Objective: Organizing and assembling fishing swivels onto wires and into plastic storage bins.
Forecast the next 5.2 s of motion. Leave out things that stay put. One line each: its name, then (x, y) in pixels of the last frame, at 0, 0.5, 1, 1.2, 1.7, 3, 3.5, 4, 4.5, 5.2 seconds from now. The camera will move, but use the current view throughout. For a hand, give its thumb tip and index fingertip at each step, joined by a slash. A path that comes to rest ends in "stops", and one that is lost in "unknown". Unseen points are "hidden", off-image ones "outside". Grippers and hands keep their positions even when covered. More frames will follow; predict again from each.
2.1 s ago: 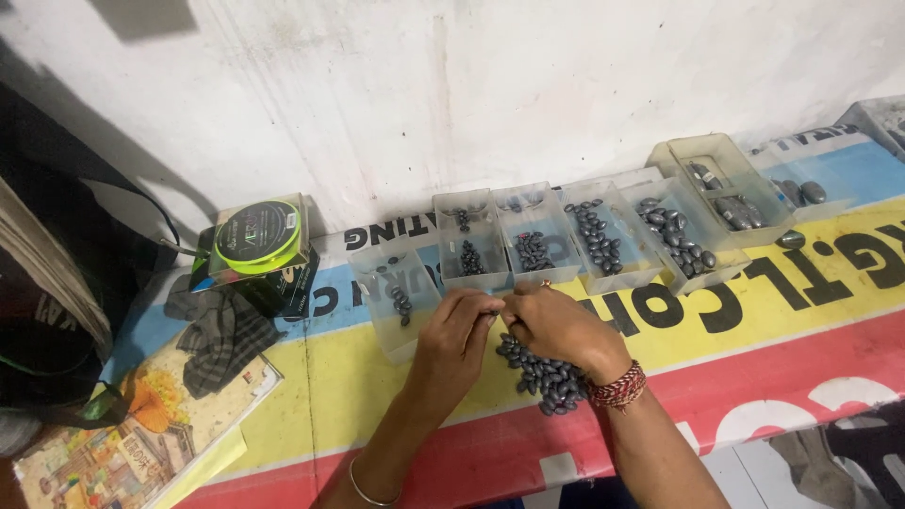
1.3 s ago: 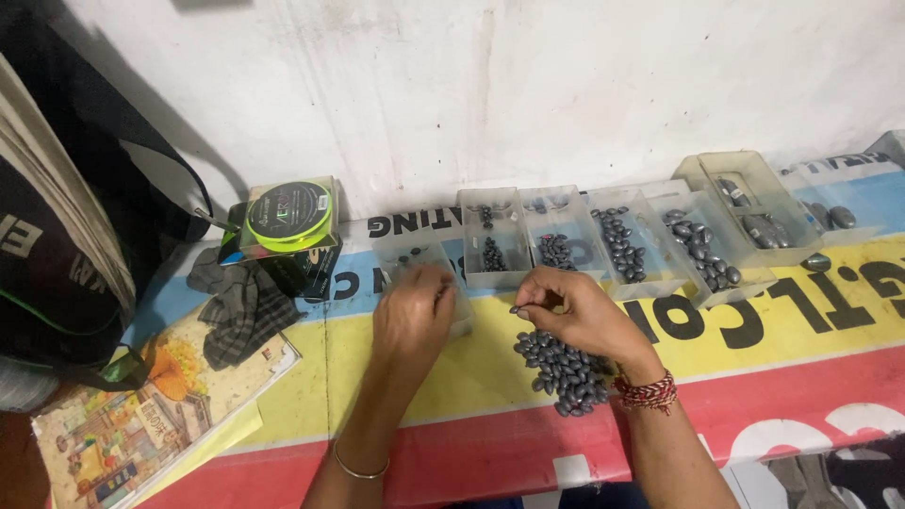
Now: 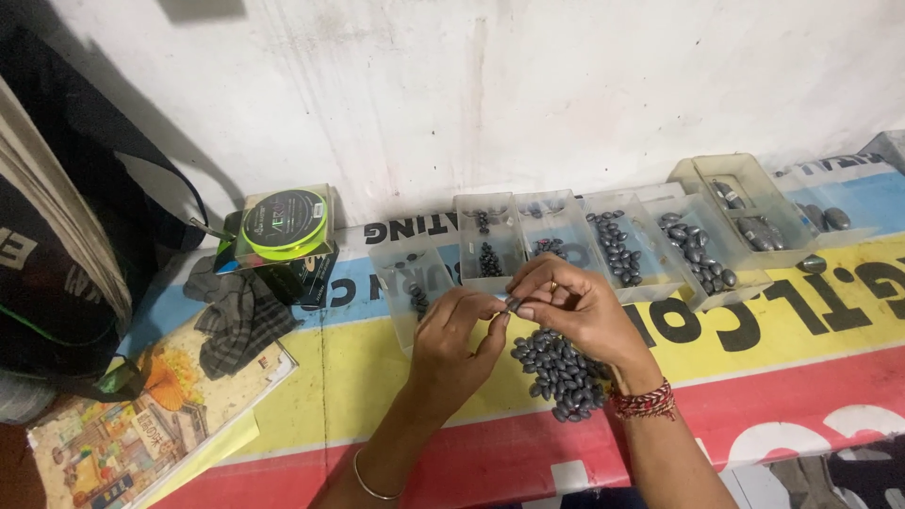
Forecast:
left hand: (504, 315)/(504, 307) (501, 312)/(502, 301) (496, 312)/(497, 301) (496, 311)/(498, 302) (437, 292)/(439, 285) (488, 307)/(493, 304) (450, 301)/(453, 296) (461, 306)/(465, 307) (511, 355)/(513, 351) (509, 321)/(514, 311)
right hand: (517, 308)/(512, 293) (516, 311)/(513, 292) (513, 314)/(511, 290) (508, 310)/(505, 289) (519, 299)/(512, 283) (507, 297)/(507, 290) (471, 305)/(463, 297) (489, 294)/(477, 295) (540, 330)/(532, 331) (523, 308)/(518, 309)

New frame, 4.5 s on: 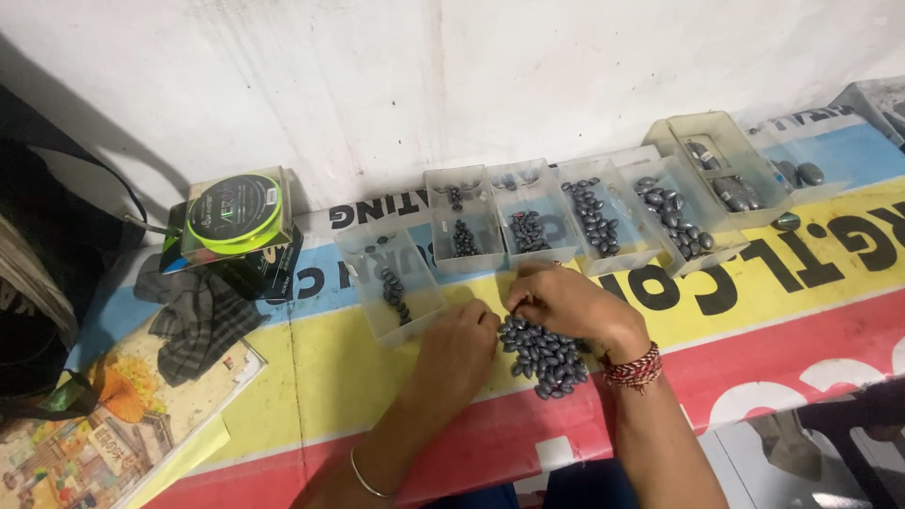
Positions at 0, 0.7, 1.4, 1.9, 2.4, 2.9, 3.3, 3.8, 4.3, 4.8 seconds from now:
small oval lead sinker: hidden hidden hidden hidden (493, 288) (490, 289) (491, 290) (488, 292) (510, 269) (506, 281)
left hand: (492, 336)/(493, 331) (486, 303)/(490, 293) (446, 276)/(453, 269) (491, 345)/(493, 327) (480, 295)/(484, 288) (477, 294)/(477, 282) (471, 289)/(478, 280) (476, 293)/(477, 281) (409, 283)/(411, 278) (504, 333)/(510, 325)
right hand: (519, 310)/(510, 311) (499, 289)/(494, 291) (475, 293)/(472, 297) (492, 295)/(491, 301) (488, 293)/(480, 277) (489, 298)/(486, 284) (489, 297)/(487, 284) (485, 297)/(484, 286) (509, 280)/(505, 261) (506, 286)/(499, 272)

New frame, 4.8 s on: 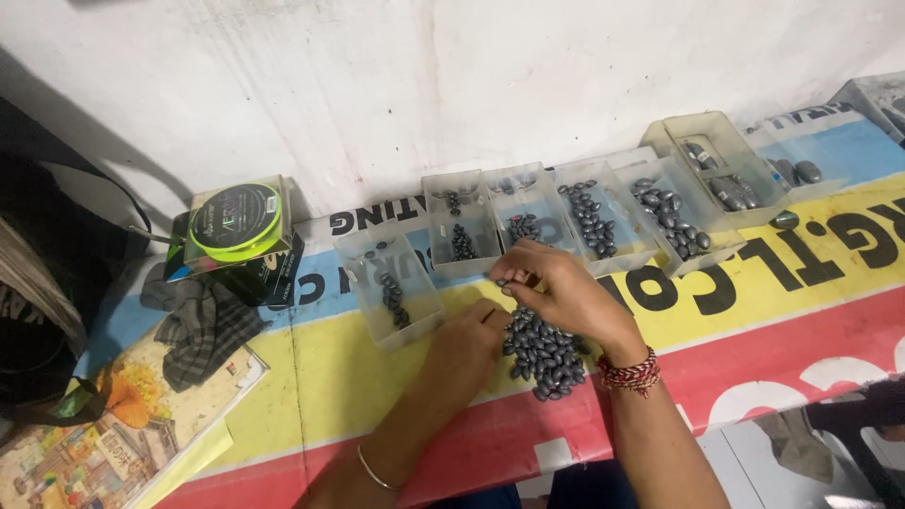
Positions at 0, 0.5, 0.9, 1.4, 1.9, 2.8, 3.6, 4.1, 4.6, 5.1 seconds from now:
small oval lead sinker: (502, 283) (481, 283) (457, 281) hidden hidden hidden hidden hidden hidden hidden
small oval lead sinker: hidden hidden hidden hidden hidden hidden (487, 294) (487, 298) (480, 296) (507, 274)
left hand: (503, 334)/(508, 326) (479, 301)/(488, 296) (446, 282)/(453, 275) (441, 295)/(444, 293) (464, 290)/(462, 289) (456, 290)/(466, 282) (477, 302)/(476, 287) (480, 303)/(477, 294) (440, 294)/(439, 287) (506, 328)/(508, 320)
right hand: (502, 287)/(495, 273) (483, 283)/(476, 276) (454, 287)/(452, 274) (510, 288)/(503, 283) (513, 307)/(520, 305) (517, 301)/(518, 300) (489, 300)/(485, 289) (487, 306)/(483, 294) (477, 302)/(473, 291) (504, 280)/(502, 268)

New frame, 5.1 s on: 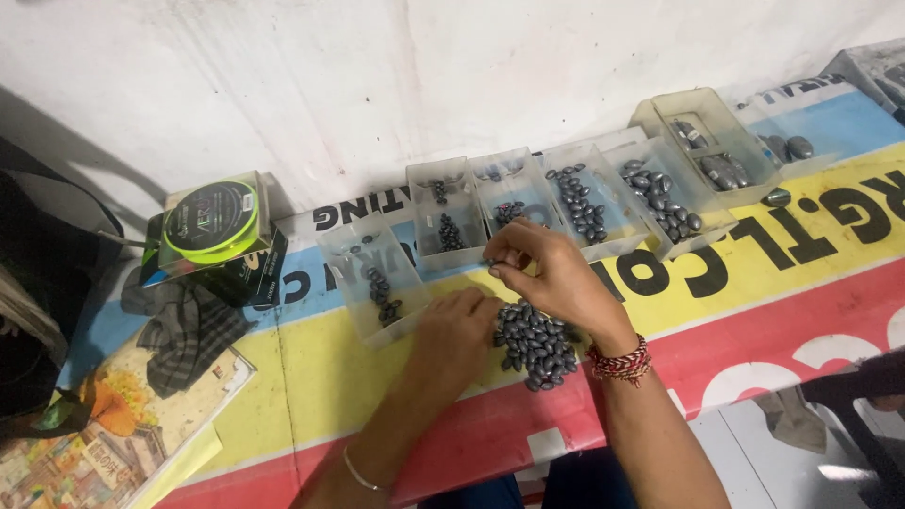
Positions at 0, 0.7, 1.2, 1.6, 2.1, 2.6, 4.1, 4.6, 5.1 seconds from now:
small oval lead sinker: (493, 264) (491, 271) (482, 287) (464, 284) (450, 278) (475, 258) (482, 276) (476, 288) (463, 288)
small oval lead sinker: hidden (482, 294) (473, 292) (456, 287) (438, 282) hidden hidden hidden hidden
left hand: (497, 318)/(498, 310) (479, 307)/(487, 286) (475, 300)/(472, 279) (459, 291)/(459, 276) (440, 287)/(441, 274) (396, 275)/(397, 266) (475, 299)/(469, 275) (474, 297)/(465, 278) (444, 284)/(446, 277)
right hand: (490, 271)/(488, 258) (490, 277)/(486, 265) (486, 292)/(481, 280) (466, 290)/(464, 279) (451, 283)/(446, 266) (478, 270)/(472, 251) (483, 280)/(477, 267) (477, 290)/(475, 278) (464, 293)/(458, 282)

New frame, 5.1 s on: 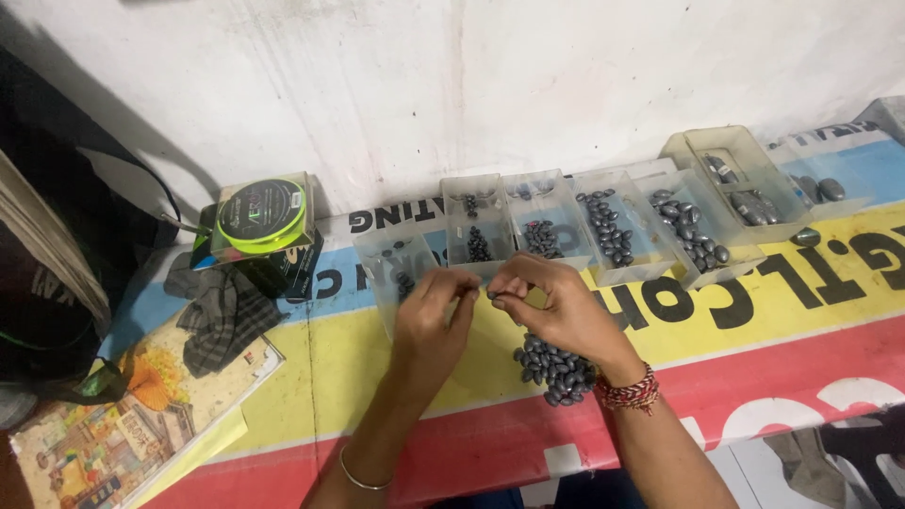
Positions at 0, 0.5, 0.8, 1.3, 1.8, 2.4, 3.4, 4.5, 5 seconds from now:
small oval lead sinker: (492, 296) (523, 268) (516, 269) (517, 277) (503, 289) (499, 288) (532, 264) (520, 286) (490, 286)
left hand: (472, 290)/(476, 284) (474, 298)/(475, 295) (514, 319)/(523, 314) (501, 301)/(509, 281) (489, 297)/(495, 270) (485, 294)/(490, 268) (462, 289)/(465, 281) (499, 293)/(510, 285) (473, 282)/(472, 276)
right hand: (493, 300)/(488, 289) (526, 272)/(519, 257) (520, 275)/(515, 258) (518, 282)/(513, 269) (503, 297)/(499, 283) (503, 294)/(501, 283) (535, 270)/(533, 254) (520, 290)/(516, 278) (493, 297)/(487, 281)

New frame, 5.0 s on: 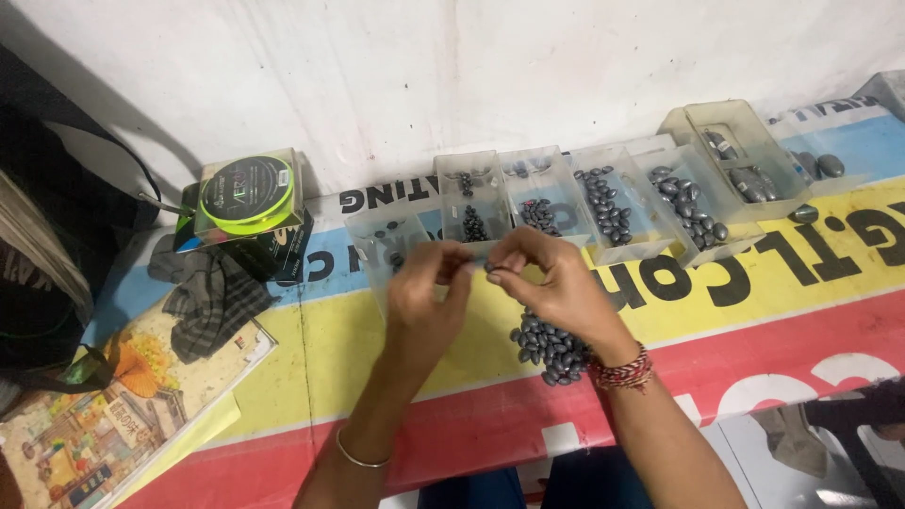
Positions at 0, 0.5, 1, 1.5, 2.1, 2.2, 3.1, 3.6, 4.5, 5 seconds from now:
small oval lead sinker: hidden hidden hidden (515, 263) (487, 269) (475, 269) hidden hidden hidden hidden
left hand: (471, 264)/(471, 257) (434, 257)/(433, 253) (525, 301)/(533, 294) (505, 278)/(503, 268) (473, 265)/(469, 260) (448, 257)/(445, 250) (514, 335)/(510, 339) (511, 332)/(509, 332) (428, 265)/(430, 255) (497, 310)/(501, 303)
right hand: (492, 278)/(486, 263) (468, 272)/(458, 264) (527, 249)/(519, 237) (516, 268)/(509, 255) (493, 273)/(483, 259) (478, 272)/(470, 258) (458, 271)/(445, 262) (464, 268)/(448, 261) (535, 299)/(543, 295) (532, 298)/(532, 297)

